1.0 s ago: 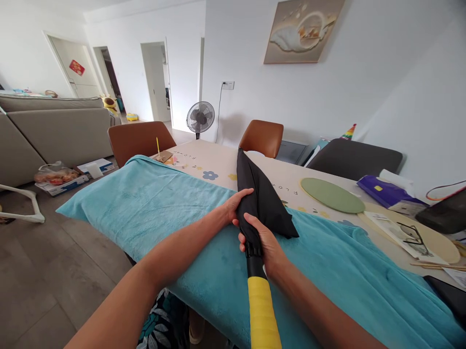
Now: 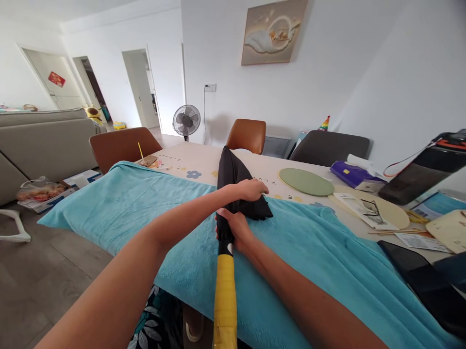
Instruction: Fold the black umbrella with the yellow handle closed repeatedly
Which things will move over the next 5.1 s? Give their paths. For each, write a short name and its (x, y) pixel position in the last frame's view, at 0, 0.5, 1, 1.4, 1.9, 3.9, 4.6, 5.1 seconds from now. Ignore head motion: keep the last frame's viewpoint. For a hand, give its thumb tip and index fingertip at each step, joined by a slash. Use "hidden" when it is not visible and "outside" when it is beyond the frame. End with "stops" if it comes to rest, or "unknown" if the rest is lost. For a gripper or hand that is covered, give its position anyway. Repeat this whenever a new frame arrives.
black umbrella with yellow handle: (229, 204) (232, 206) (228, 199) (226, 198) stops
left hand: (258, 192)/(268, 196) (258, 199)/(268, 204) (241, 175)/(260, 173) (204, 172)/(213, 174) (191, 195)/(196, 193) (235, 239)/(230, 241) (233, 231)/(234, 234) (222, 211)/(210, 221)

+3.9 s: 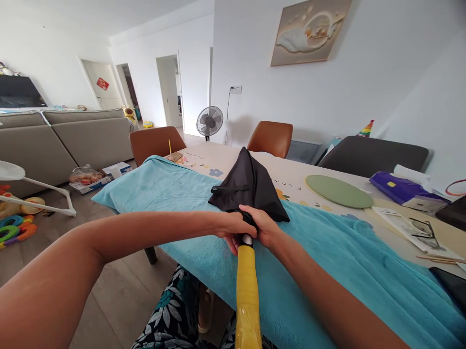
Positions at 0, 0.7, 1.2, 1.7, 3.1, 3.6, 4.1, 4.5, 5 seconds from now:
black umbrella with yellow handle: (246, 197) (245, 195) (247, 195) (246, 194) (255, 186) (267, 184) (257, 196) (254, 205) (256, 198)
left hand: (258, 237)/(252, 238) (256, 229)/(257, 232) (246, 208)/(233, 217) (212, 181)/(213, 178) unknown

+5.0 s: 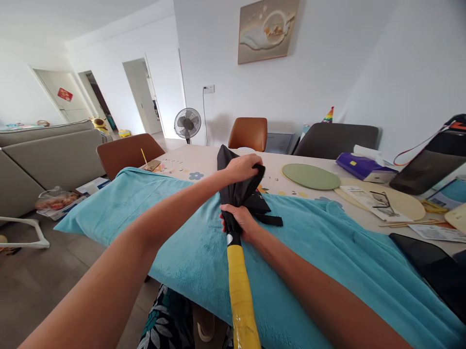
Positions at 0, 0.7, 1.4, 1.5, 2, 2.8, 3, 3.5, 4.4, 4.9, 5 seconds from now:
black umbrella with yellow handle: (233, 197) (227, 192) (227, 192) (227, 193) (227, 194) (234, 186) (230, 190) (224, 193) (232, 198) (238, 203) (238, 201)
left hand: (255, 170)/(262, 169) (191, 197)/(196, 199) (182, 182)/(186, 182) (182, 188)/(186, 187) (206, 186)/(218, 181) (226, 182)/(229, 185) (223, 176)/(234, 186) (221, 180)/(230, 189) (222, 174)/(223, 171) (265, 198)/(272, 202) (266, 191)/(273, 196)
right hand: (221, 207)/(223, 212) (226, 200)/(226, 209) (224, 204)/(228, 208) (224, 206)/(230, 208) (221, 206)/(228, 210) (230, 195)/(233, 198) (223, 201)/(225, 204) (217, 203)/(215, 211) (220, 212)/(227, 216) stops

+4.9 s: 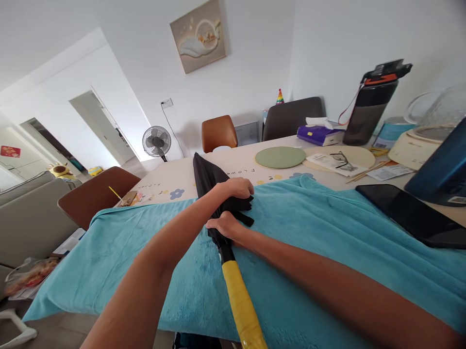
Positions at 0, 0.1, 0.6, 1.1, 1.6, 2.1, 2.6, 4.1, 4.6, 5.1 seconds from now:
black umbrella with yellow handle: (221, 209) (220, 208) (211, 203) (210, 203) (209, 202) (211, 205) (214, 199) (204, 209) (205, 199) (205, 200)
left hand: (244, 195)/(253, 196) (243, 189)/(251, 190) (172, 200)/(175, 198) (176, 210)/(177, 209) (168, 209)/(172, 208) (184, 203)/(191, 196) (208, 187)/(210, 191) (202, 193)/(207, 195) (206, 189)/(211, 193) (194, 184)/(193, 176)
right hand: (207, 225)/(213, 228) (206, 225)/(213, 228) (205, 222)/(209, 223) (209, 212)/(213, 216) (208, 212)/(213, 214) (206, 219)/(213, 219) (207, 216)/(211, 217) (198, 216)/(195, 224) (201, 215)/(202, 218) (198, 215)/(204, 218)

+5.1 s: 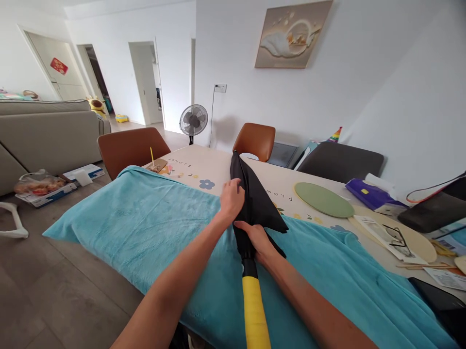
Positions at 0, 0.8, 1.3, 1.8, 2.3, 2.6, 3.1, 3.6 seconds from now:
left hand: (240, 189)/(243, 181) (268, 191)/(275, 197) (220, 198)/(230, 197) (225, 204)/(232, 203) (224, 200)/(231, 204) (224, 200)/(229, 209) (213, 217)/(217, 217) (236, 191)/(233, 195)
right hand: (235, 222)/(240, 228) (237, 223)/(241, 226) (238, 223)/(242, 225) (239, 222)/(241, 224) (247, 213)/(239, 221) (242, 214)/(238, 221) (237, 222)/(241, 225) (236, 220)/(241, 226)

